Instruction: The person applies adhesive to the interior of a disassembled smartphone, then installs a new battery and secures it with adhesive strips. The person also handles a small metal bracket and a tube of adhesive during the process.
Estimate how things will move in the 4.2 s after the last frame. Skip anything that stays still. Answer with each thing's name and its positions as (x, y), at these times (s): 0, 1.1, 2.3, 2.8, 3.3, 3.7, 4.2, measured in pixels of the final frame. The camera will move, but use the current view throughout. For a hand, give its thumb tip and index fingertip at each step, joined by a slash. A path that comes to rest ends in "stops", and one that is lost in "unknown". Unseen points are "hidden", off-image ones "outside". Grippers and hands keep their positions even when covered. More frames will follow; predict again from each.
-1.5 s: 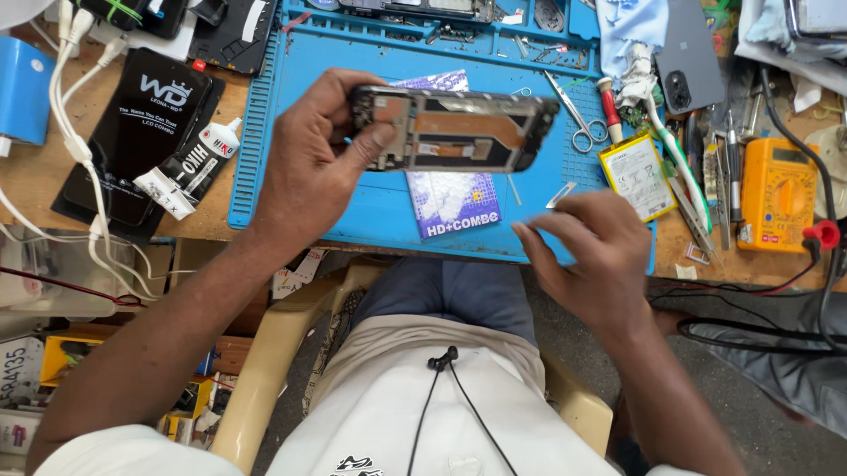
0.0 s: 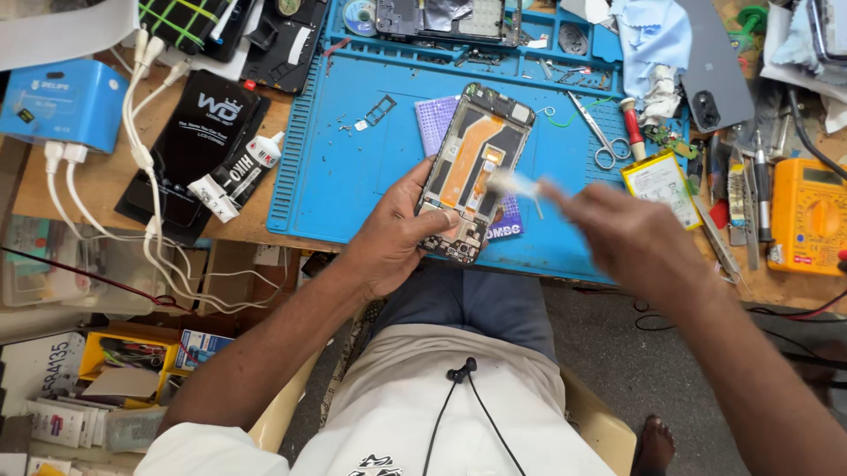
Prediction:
disassembled smartphone: (474, 172) (484, 190) (463, 147) (393, 106) (436, 181) (471, 190) (482, 190)
green and white toothbrush: (543, 193) (576, 167) (691, 158) (706, 200) stops
purple HD+COMBO bubble pouch: (439, 139) (439, 139) (439, 139) (465, 194) (493, 226) (493, 226) (478, 223)
left hand: (459, 221)/(470, 165) (458, 232)/(478, 177) (403, 189)/(426, 129) (335, 134)/(342, 74) (387, 173)/(395, 126) (448, 167)/(459, 131) (430, 224)/(450, 144)
right hand: (585, 201)/(554, 169) (612, 206)/(562, 161) (650, 223)/(654, 197) (510, 258)/(499, 200) (570, 207)/(574, 193) (497, 276)/(539, 183) (514, 252)/(525, 172)

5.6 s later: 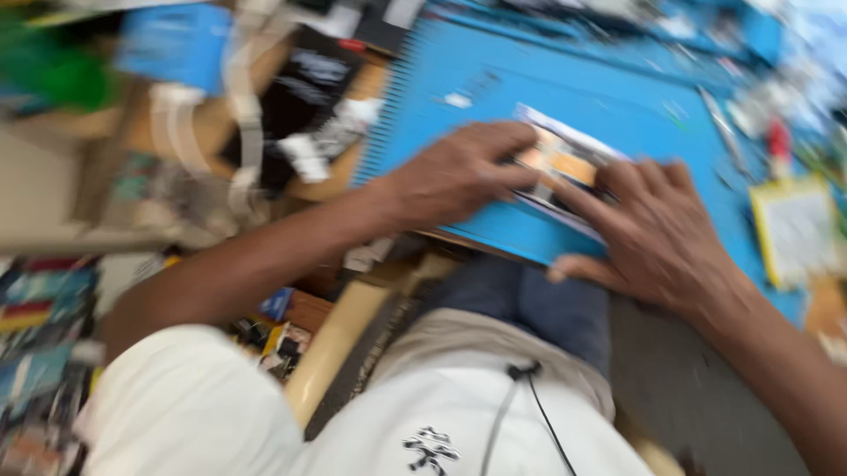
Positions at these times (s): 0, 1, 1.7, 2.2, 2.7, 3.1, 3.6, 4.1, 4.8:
disassembled smartphone: (562, 169) (568, 176) (568, 176) (568, 176) (547, 180) (544, 178) (546, 179) (550, 179) (556, 184)
adhesive tube: (328, 136) (496, 245) (542, 275) (644, 295) (581, 209) (575, 206) (576, 209) (585, 214) (630, 233)
left hand: (511, 200)/(540, 180) (486, 240)/(475, 193) (547, 310)/(515, 273) (532, 319)/(538, 237) (504, 212)/(514, 116) stops
right hand: (553, 283)/(555, 184) (532, 276)/(545, 227) (566, 294)/(590, 256) (638, 307)/(642, 288) (590, 219)/(606, 191) (581, 214)/(598, 190) (579, 219)/(597, 196) (594, 223)/(609, 196) (629, 240)/(646, 221)

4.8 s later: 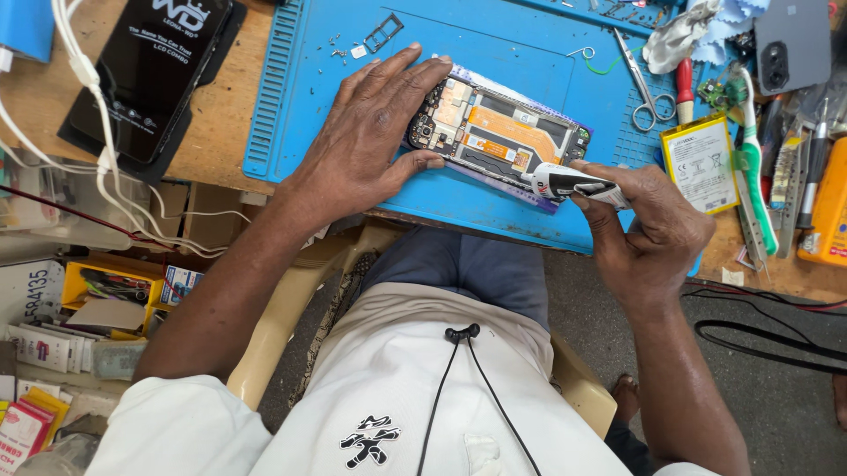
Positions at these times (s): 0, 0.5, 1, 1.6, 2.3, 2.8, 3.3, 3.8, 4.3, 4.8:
disassembled smartphone: (496, 136) (499, 134) (500, 136) (502, 136) (500, 147) (502, 150) (528, 129) stops
adhesive tube: (577, 186) (596, 185) (597, 174) (657, 151) (644, 148) (653, 162) (615, 193) (412, 122) (475, 129) (479, 234)
crumpled white rag: (678, 37) (678, 37) (678, 37) (678, 37) (678, 37) (678, 37) (678, 37) (678, 37) (630, 93) (562, 208)
left hand: (441, 167)/(441, 62) (440, 168)/(444, 66) (440, 166)/(444, 65) (447, 164)/(455, 62) (521, 92)/(517, 86) (524, 99)/(519, 94) (549, 217)/(577, 137) (399, 135)/(444, 103) (465, 150)/(496, 113) (469, 212)/(519, 246)
right hand: (574, 189)/(590, 168) (594, 189)/(612, 169) (593, 179)/(610, 155) (669, 159)/(675, 150) (656, 161)/(667, 144) (669, 171)/(675, 167) (648, 227)/(619, 185) (756, 88)/(775, 59) (671, 70)/(683, 48) (560, 192)/(572, 185)

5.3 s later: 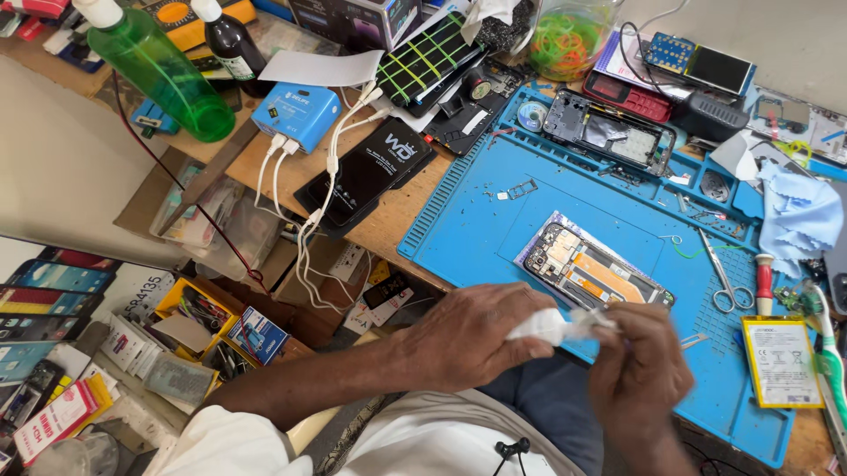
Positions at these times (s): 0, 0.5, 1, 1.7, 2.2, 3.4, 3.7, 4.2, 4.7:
disassembled smartphone: (596, 274) (596, 274) (596, 274) (581, 300) (574, 296) (576, 300) (568, 299) (567, 297) (570, 291)
adhesive tube: (536, 329) (328, 178) (400, 190) stops
yellow-edged phone battery: (782, 362) (782, 362) (764, 328) (760, 352) (804, 336) (592, 297) (600, 298) (583, 290) (595, 287)
crumpled white rag: (592, 321) (683, 228) stops
left hand: (541, 343)/(539, 299) (340, 197)/(337, 172) (504, 261)/(515, 211) (591, 269)/(602, 258) (605, 271)/(606, 266) (612, 277)/(611, 271) (601, 277)/(602, 271) (604, 278)/(610, 274) (598, 251)/(608, 239)
right hand: (630, 312)/(629, 314) (705, 213)/(707, 185) (731, 357)/(796, 313) (719, 371)/(794, 319) (807, 334)/(821, 306) (605, 293)/(599, 270) (600, 300)/(597, 272) (601, 308)/(595, 287) (616, 331)/(622, 298)

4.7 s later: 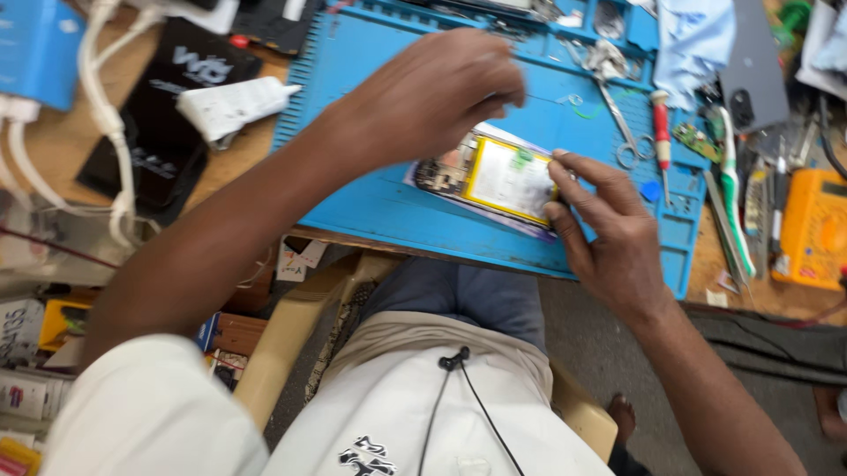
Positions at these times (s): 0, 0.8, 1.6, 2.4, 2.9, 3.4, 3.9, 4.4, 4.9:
disassembled smartphone: (490, 176) (504, 174) (503, 171) (486, 158) (485, 168) (471, 158) (469, 159) (482, 166) (487, 164)
yellow-edged phone battery: (511, 180) (515, 178) (522, 176) (506, 165) (505, 178) (501, 186) (502, 199) (504, 177) (502, 184)
left hand: (511, 120)/(520, 101) (443, 202)/(459, 152) (472, 237)/(499, 176) (484, 277)/(496, 191) (486, 268)/(493, 185) (482, 270)/(493, 185) (482, 270)/(491, 187) (476, 245)/(487, 170) (467, 188)/(502, 131)
right hand: (546, 209)/(547, 170) (520, 257)/(534, 207) (529, 239)/(554, 177) (513, 256)/(532, 194) (535, 147)/(515, 127) (511, 147)/(477, 124) (507, 168)/(473, 126) (536, 163)/(522, 133) (509, 229)/(519, 170)

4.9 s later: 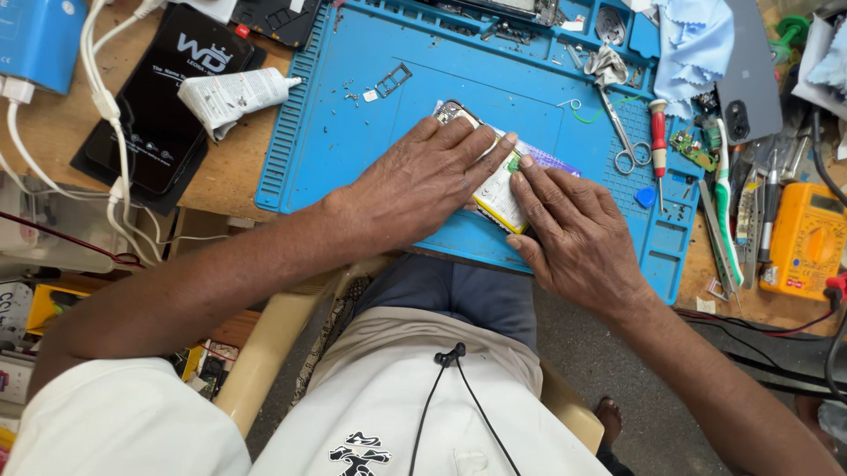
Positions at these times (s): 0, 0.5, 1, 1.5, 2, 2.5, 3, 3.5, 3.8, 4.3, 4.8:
disassembled smartphone: (487, 169) (499, 176) (496, 173) (499, 182) (502, 182) (511, 187) (510, 185) (508, 186) (505, 182) stops
yellow-edged phone battery: (502, 189) (513, 191) (509, 188) (508, 195) (507, 192) (514, 195) (512, 195) (511, 194) (511, 192) (510, 189) (521, 194)
left hand: (466, 192)/(503, 137) (466, 193)/(494, 140) (469, 204)/(497, 140) (499, 176)/(522, 147) (527, 151)/(519, 145) (528, 159)/(522, 148) (526, 161)/(524, 152) (526, 164)/(523, 157) (521, 167)/(518, 165) (511, 158)/(530, 148) (500, 207)/(515, 178)
right hand: (507, 235)/(519, 176) (544, 205)/(540, 168) (542, 204)/(529, 178) (539, 167)/(537, 158) (547, 151)/(542, 151) (540, 151)/(542, 163) (539, 153)/(542, 166) (550, 151)/(545, 160) (563, 133)/(559, 141) (720, 210)/(729, 200) (640, 225)/(639, 214)

